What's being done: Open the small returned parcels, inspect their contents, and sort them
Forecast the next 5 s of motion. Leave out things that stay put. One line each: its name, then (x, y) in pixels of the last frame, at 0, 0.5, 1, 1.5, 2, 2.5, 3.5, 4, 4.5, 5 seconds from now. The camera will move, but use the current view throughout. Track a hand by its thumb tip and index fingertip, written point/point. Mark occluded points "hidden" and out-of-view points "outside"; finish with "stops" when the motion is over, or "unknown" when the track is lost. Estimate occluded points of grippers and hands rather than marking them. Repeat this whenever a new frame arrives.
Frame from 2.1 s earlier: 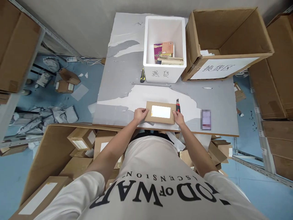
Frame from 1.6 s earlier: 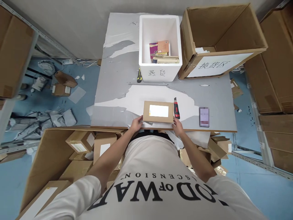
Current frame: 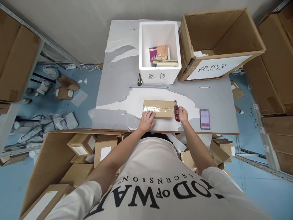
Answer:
red and black utility knife: (177, 111) (176, 107) (148, 110) (144, 111) (148, 111) (180, 111) (186, 117) (187, 118) (184, 122) (180, 133)
left hand: (156, 121)/(156, 114) (156, 125)/(156, 115) (157, 127)/(156, 115) (157, 127)/(155, 114) (157, 127)/(155, 115) (158, 127)/(155, 115) (158, 118)/(152, 103) (158, 120)/(152, 103) stops
right hand: (179, 107)/(177, 109) (176, 113)/(179, 108) (160, 113)/(153, 107) (159, 112)/(151, 108) (163, 110)/(153, 108) (194, 113)/(179, 109) (183, 120)/(184, 113) (183, 122)/(182, 114) (182, 127)/(182, 119) (180, 136)/(181, 127)

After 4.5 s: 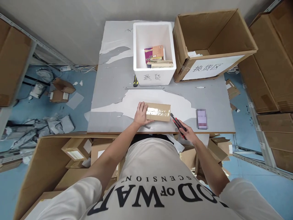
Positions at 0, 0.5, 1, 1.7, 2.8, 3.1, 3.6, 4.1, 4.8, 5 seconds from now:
red and black utility knife: (178, 124) (176, 134) (175, 127) (166, 119) (167, 113) (164, 131) (164, 127) (170, 100) (178, 115) (177, 115)
left hand: (154, 122)/(148, 105) (154, 122)/(148, 105) (146, 109)/(145, 102) (141, 108)/(142, 105) (143, 121)/(141, 117) (145, 96)/(146, 92) (147, 97)/(148, 97) (140, 113)/(139, 112) (152, 120)/(152, 100) (152, 120)/(152, 100)
right hand: (179, 128)/(178, 120) (177, 137)/(177, 128) (178, 129)/(178, 127) (174, 114)/(176, 113) (172, 117)/(174, 114) (167, 132)/(168, 129) (167, 127)/(167, 126) (173, 101)/(173, 99) (176, 120)/(178, 114) (176, 121)/(177, 115)

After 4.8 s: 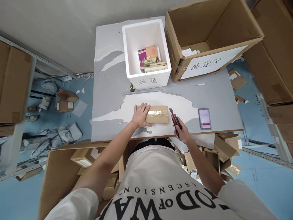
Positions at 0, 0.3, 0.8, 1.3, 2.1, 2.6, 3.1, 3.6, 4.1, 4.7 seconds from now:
small brown cardboard parcel: (156, 114) (156, 115) (156, 114) (156, 115) (152, 115) (151, 116) (151, 113) (150, 114) (151, 114) (152, 116)
red and black utility knife: (176, 122) (176, 123) (177, 124) (178, 124) (180, 124) (176, 128) (170, 135) stops
left hand: (152, 127)/(150, 105) (152, 126)/(150, 106) (152, 124)/(150, 106) (152, 124)/(150, 106) (151, 132)/(150, 119) (152, 134)/(150, 119) (152, 134)/(150, 119) (147, 130)/(149, 118) (139, 125)/(140, 109) (134, 123)/(140, 111)

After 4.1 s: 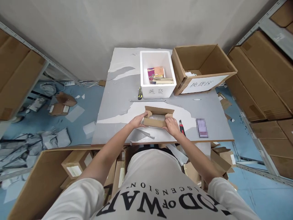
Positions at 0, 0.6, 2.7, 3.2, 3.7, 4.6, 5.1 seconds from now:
small brown cardboard parcel: (157, 118) (158, 120) (154, 120) (151, 120) (153, 118) (162, 121) (145, 122)
white foam wrapping sheet: (157, 118) (157, 118) (154, 118) (154, 118) (157, 117) (157, 118) (164, 112)
left hand: (146, 128)/(148, 113) (142, 125)/(148, 115) (156, 129)/(148, 118) (156, 129)/(148, 117) (156, 128)/(148, 117) (156, 127)/(147, 114) (159, 114)/(156, 110)
right hand: (164, 126)/(164, 123) (167, 137)/(161, 131) (153, 120)/(162, 119) (158, 121)/(166, 119) (168, 117)/(168, 111) (167, 118)/(163, 118) (161, 105)/(159, 103)

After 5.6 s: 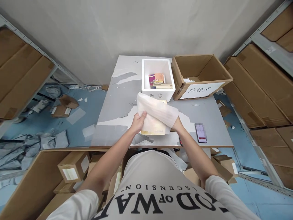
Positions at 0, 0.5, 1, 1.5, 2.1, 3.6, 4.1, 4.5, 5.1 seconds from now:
white foam wrapping sheet: (158, 111) (133, 108) (123, 124) stops
yellow book with green title panel: hidden (164, 115) (165, 115) (161, 111) (160, 115) (157, 115) (157, 121) (163, 113) (164, 115)
left hand: (147, 112)/(149, 112) (125, 112)/(124, 113) (123, 123)/(114, 120) (154, 125)/(154, 127) (154, 129)/(153, 130) (149, 127)/(149, 127) (147, 113)/(147, 114) (148, 117)/(151, 116) (154, 126)/(155, 123)

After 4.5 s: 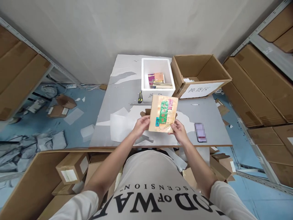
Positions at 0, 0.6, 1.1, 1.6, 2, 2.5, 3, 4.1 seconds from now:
yellow book with green title panel: (163, 114) (163, 116) (167, 122) (162, 113) (166, 117) (167, 117) (167, 114) (163, 110)
left hand: (149, 117)/(152, 116) (155, 127)/(155, 123) (155, 128)/(157, 126) (147, 123)/(155, 124) (156, 128)/(157, 128) (155, 128)/(153, 125) (153, 128)/(146, 119) (158, 125)/(156, 126)
right hand: (171, 124)/(170, 120) (171, 126)/(170, 119) (178, 109)/(178, 98) (176, 103)/(174, 102) (173, 104)/(170, 101) (176, 102)/(173, 101) (175, 99)/(172, 98) (166, 95)/(167, 98)

